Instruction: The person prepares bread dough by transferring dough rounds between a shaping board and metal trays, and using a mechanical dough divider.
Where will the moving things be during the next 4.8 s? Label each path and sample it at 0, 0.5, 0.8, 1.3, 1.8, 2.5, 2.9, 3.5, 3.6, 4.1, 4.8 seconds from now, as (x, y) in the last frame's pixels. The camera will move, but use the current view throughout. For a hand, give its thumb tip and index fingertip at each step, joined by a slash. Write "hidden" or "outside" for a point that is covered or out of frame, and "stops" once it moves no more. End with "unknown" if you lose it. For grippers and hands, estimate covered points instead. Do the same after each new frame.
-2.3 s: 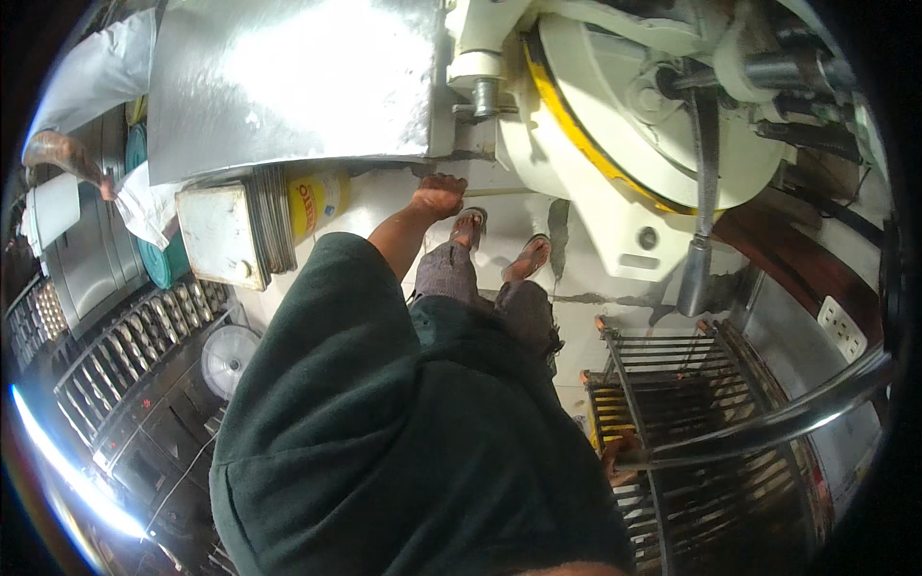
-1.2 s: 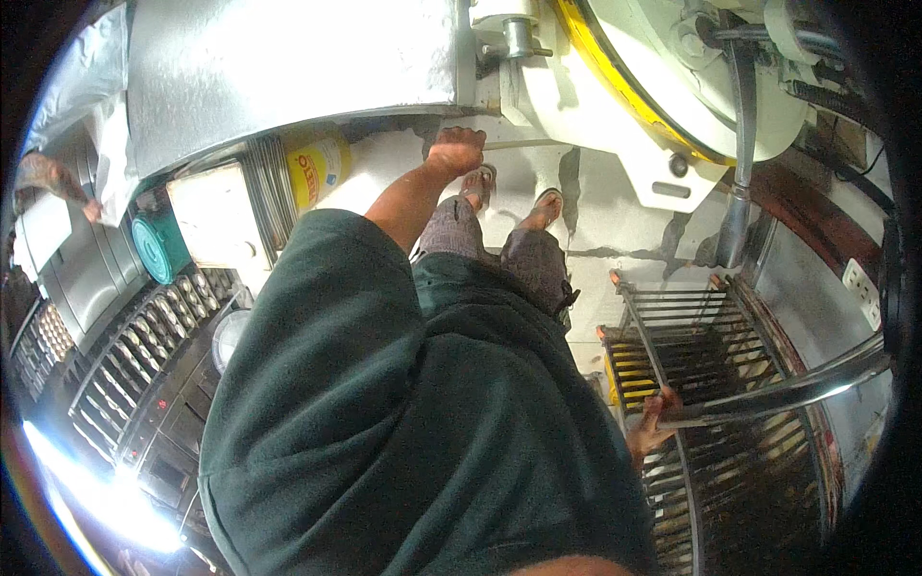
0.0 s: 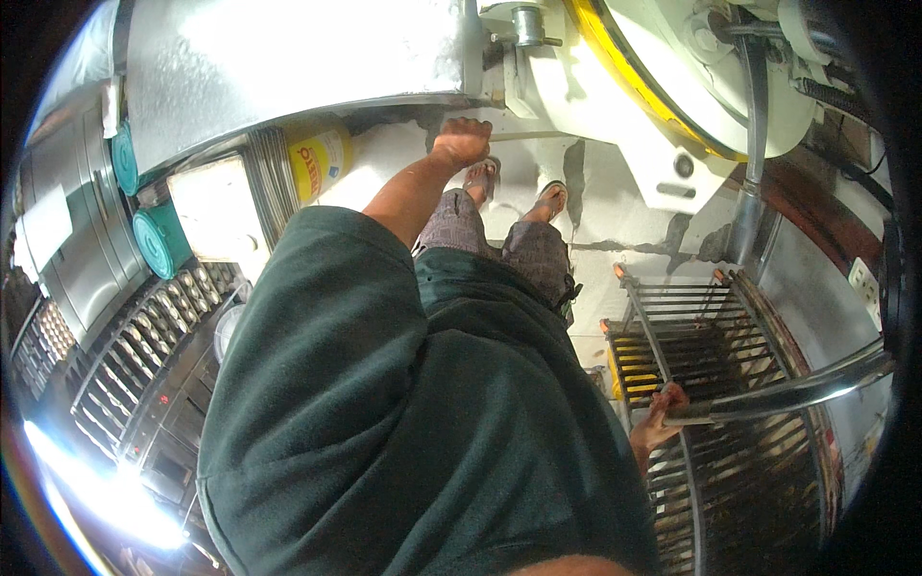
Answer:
long chrome press lever: (778, 397) (779, 399) (776, 400) (776, 400) (776, 401) (775, 399) (773, 399) (773, 393) (791, 385) (808, 273) (859, 408)
lever with red knob: (496, 137) (496, 137) (497, 138) (497, 138) (496, 138) (496, 137) (495, 137) (494, 136) (496, 136) (557, 137) (561, 159)
left hand: (484, 147)/(480, 134) (484, 147)/(479, 134) (482, 145)/(479, 135) (486, 147)/(481, 134) (484, 145)/(479, 135) (484, 146)/(478, 134) (483, 145)/(478, 134) (489, 149)/(476, 130) (490, 150)/(475, 132) (560, 146)/(539, 128) (441, 55)/(433, 43)
right hand: (665, 397)/(669, 389) (664, 397)/(670, 390) (665, 397)/(671, 389) (667, 397)/(671, 388) (664, 397)/(669, 388) (664, 395)/(669, 388) (664, 394)/(670, 387) (655, 395)/(665, 387) (653, 394)/(664, 387) (647, 384)/(655, 379) (660, 548)/(672, 534)

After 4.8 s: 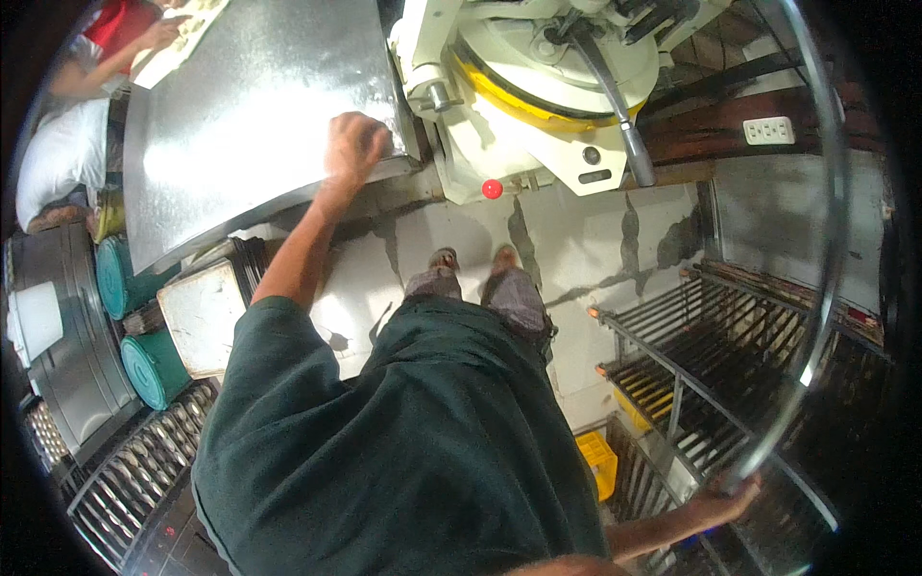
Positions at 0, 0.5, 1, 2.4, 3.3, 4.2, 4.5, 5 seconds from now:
long chrome press lever: (836, 216) outside hidden hidden hidden hidden hidden hidden
white plastic shaping board: (569, 122) (569, 122) (569, 122) (556, 201) (358, 237) (231, 178) (188, 189) (189, 182)
left hand: (385, 134)/(378, 126) (376, 124)/(367, 124) (373, 127)/(364, 123) (445, 174)/(459, 181) (257, 315)/(274, 278) (212, 285)/(217, 286) (181, 285)/(181, 292) (162, 267)/(167, 273)
right hand: (751, 481)/(755, 465) (848, 171)/(843, 165) (745, 63)/(745, 71) (652, 298)/(633, 306) (520, 207)/(511, 224) (296, 136)/(313, 107) (230, 174)/(226, 150) (163, 218)/(153, 192)

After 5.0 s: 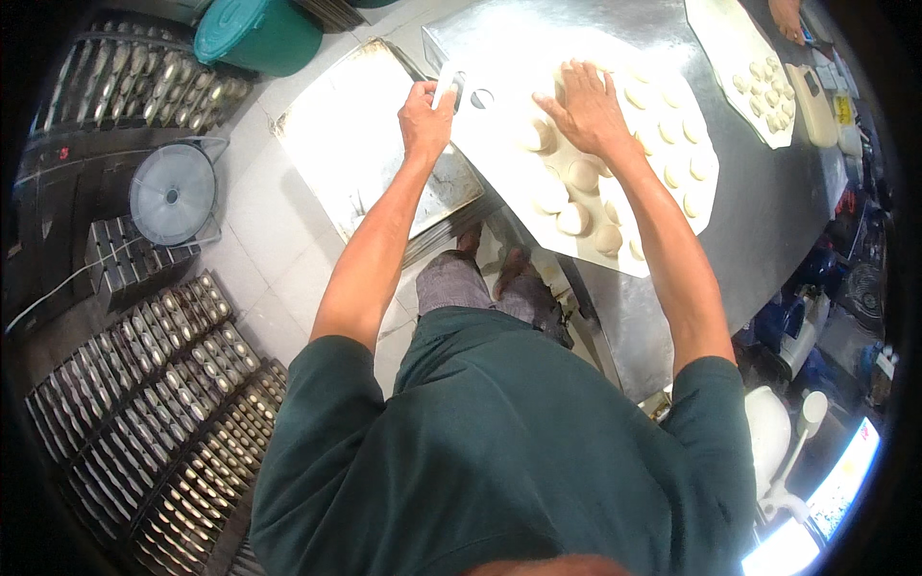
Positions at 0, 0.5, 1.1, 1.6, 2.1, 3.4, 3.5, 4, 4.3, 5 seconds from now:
white plastic shaping board: (594, 144) (585, 132) (599, 123) stops
dough ball: hidden hidden hidden hidden hidden hidden hidden hidden (470, 154) (397, 202)
dough ball: hidden hidden hidden hidden hidden hidden hidden (620, 147) (637, 150) (423, 186)
left hand: (456, 93)/(442, 96) (454, 32)/(433, 17) (522, 138)/(544, 111) (525, 135)/(540, 88) (540, 161)/(572, 131) (574, 130)/(576, 103) (578, 128)/(579, 102) (587, 83)/(582, 70) (473, 151)/(468, 134) (402, 200)/(397, 194)
right hand: (541, 99)/(569, 63) (589, 80)/(603, 64) (531, 154)/(544, 135) (604, 187)/(611, 171) (628, 153)/(628, 146) (653, 169)/(647, 167) (664, 163)/(653, 164) (617, 137)/(636, 138) (638, 138)/(650, 141) (427, 183)/(436, 169)

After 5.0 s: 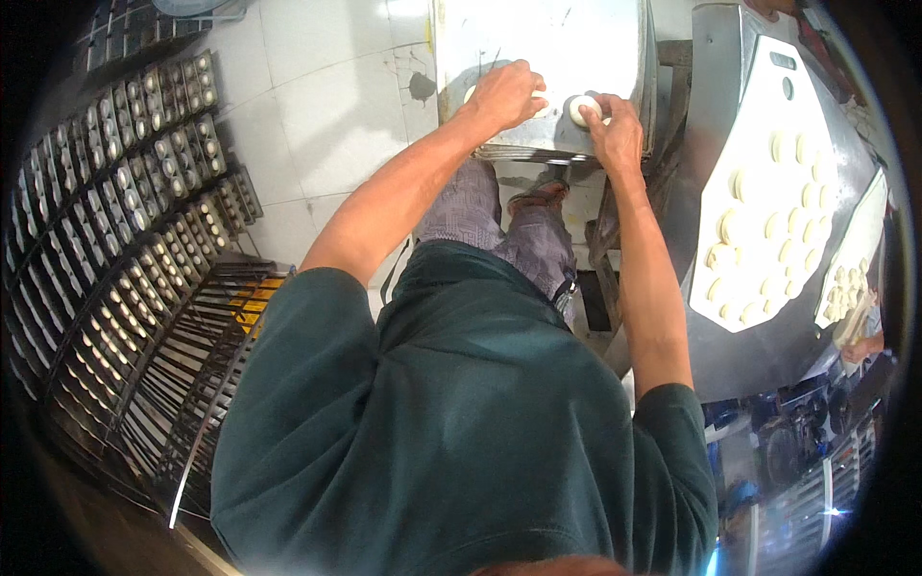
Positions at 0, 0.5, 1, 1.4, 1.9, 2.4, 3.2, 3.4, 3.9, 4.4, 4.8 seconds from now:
dough ball: (537, 101) (539, 106) (512, 98) (520, 105) stops
dough ball: (583, 111) (579, 107) (562, 109) stops
dough ball: hidden hidden hidden (516, 84) (505, 63) (480, 56) stops
dough ball: hidden hidden hidden hidden hidden hidden hidden (750, 182) (739, 186) (783, 144) hidden
left hand: (543, 103)/(536, 90) (538, 106)/(531, 92) (513, 94)/(506, 78) (513, 95)/(522, 74) (505, 72)/(508, 48) (479, 59)/(474, 38) (613, 124)/(621, 81) (739, 178)/(745, 148) (742, 203)/(734, 178) (781, 155)/(782, 121) (799, 153)/(793, 138)
right hand: (584, 109)/(599, 101) (579, 109)/(593, 106) (596, 122)/(604, 109) (593, 125)/(612, 95) (572, 141)/(601, 104) (577, 175)/(597, 146) (759, 246)/(769, 237) (789, 190)/(790, 181) (832, 225)/(820, 208) (802, 234)/(794, 223) (804, 187)/(804, 194)

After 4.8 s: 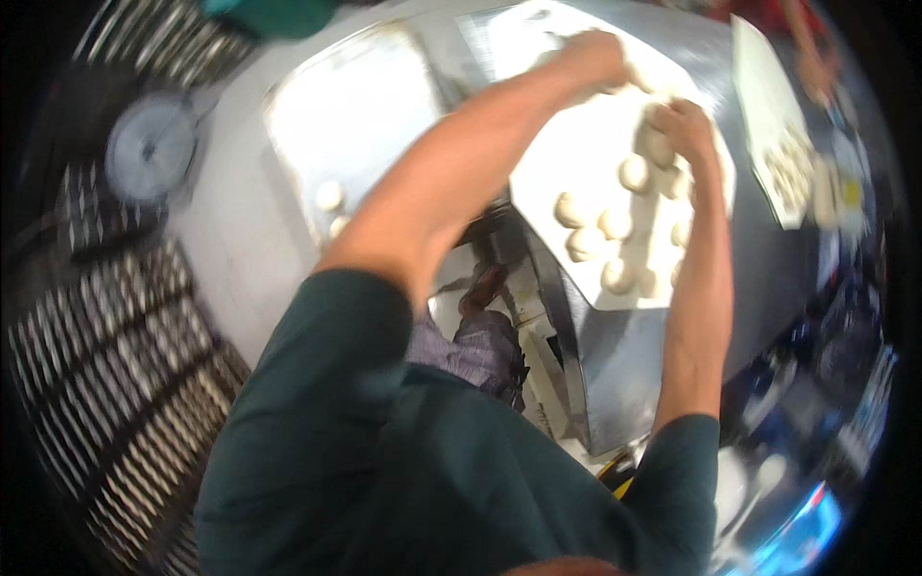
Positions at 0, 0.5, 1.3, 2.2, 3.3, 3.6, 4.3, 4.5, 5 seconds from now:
dough ball: hidden (327, 146) (301, 150) stops
dough ball: (658, 115) (567, 111) (294, 127) stops
dough ball: hidden hidden (274, 139) (287, 102) stops
dough ball: hidden hidden (355, 102) (391, 49) (365, 52) stops
dough ball: hidden hidden hidden hidden (676, 95) (676, 95) (659, 92) (664, 85) (406, 158)
dough ball: hidden hidden hidden hidden (672, 142) (669, 137) (709, 161) (705, 181) (485, 238)
dough ball: hidden hidden hidden hidden (715, 131) (717, 146) (720, 188) (720, 201) (512, 248)
left hand: (617, 84)/(606, 77) (331, 143)/(324, 139) (285, 132)/(285, 125) (293, 213)/(280, 202) (640, 87)/(634, 68) (635, 80)/(620, 56) (658, 99)/(645, 85) (666, 101)/(652, 79) (409, 161)/(398, 147)
right hand: (655, 110)/(666, 117) (585, 109)/(600, 98) (320, 110)/(337, 99) (374, 68)/(382, 37) (725, 116)/(714, 115) (670, 131)/(677, 132) (704, 159)/(704, 151) (702, 182)/(706, 168) (486, 249)/(499, 213)

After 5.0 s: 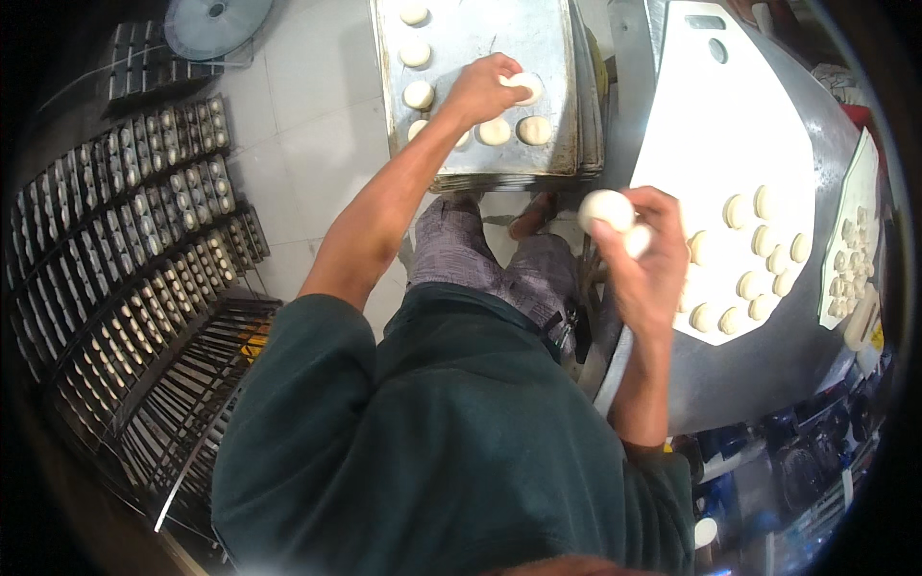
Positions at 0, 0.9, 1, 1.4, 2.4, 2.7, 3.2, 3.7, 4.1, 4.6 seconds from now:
dough ball: (605, 213) (515, 44) stops
dough ball: (635, 240) (542, 20) (523, 4) outside stops
dough ball: hidden (462, 115) (461, 102) (475, 88) (462, 87) stops
dough ball: hidden hidden hidden hidden hidden hidden hidden (488, 53) (464, 51) (465, 50)
dough ball: hidden hidden hidden hidden hidden hidden hidden (753, 203) (468, 30) (455, 3)
dough ball: hidden hidden hidden hidden (700, 244) (730, 215) hidden hidden hidden outside
dough ball: hidden hidden hidden hidden hidden (750, 224) (759, 232) (771, 243) (503, 37) (506, 23)
left hand: (525, 92)/(516, 72) (463, 123)/(471, 109) (464, 109)/(469, 88) (480, 90)/(479, 73) (652, 191)/(673, 165) (728, 218)/(734, 190) (688, 241)/(686, 235) (492, 53)/(483, 44) (463, 57)/(449, 38) outside
right hand: (600, 223)/(625, 194) (536, 23)/(557, 13) (522, 6)/outside (535, 38)/(551, 26) (760, 234)/(766, 229) (751, 230)/(764, 224) (757, 192)/(767, 191) (750, 211)/(764, 206) (471, 36)/(497, 26) (485, 20)/(505, 13)

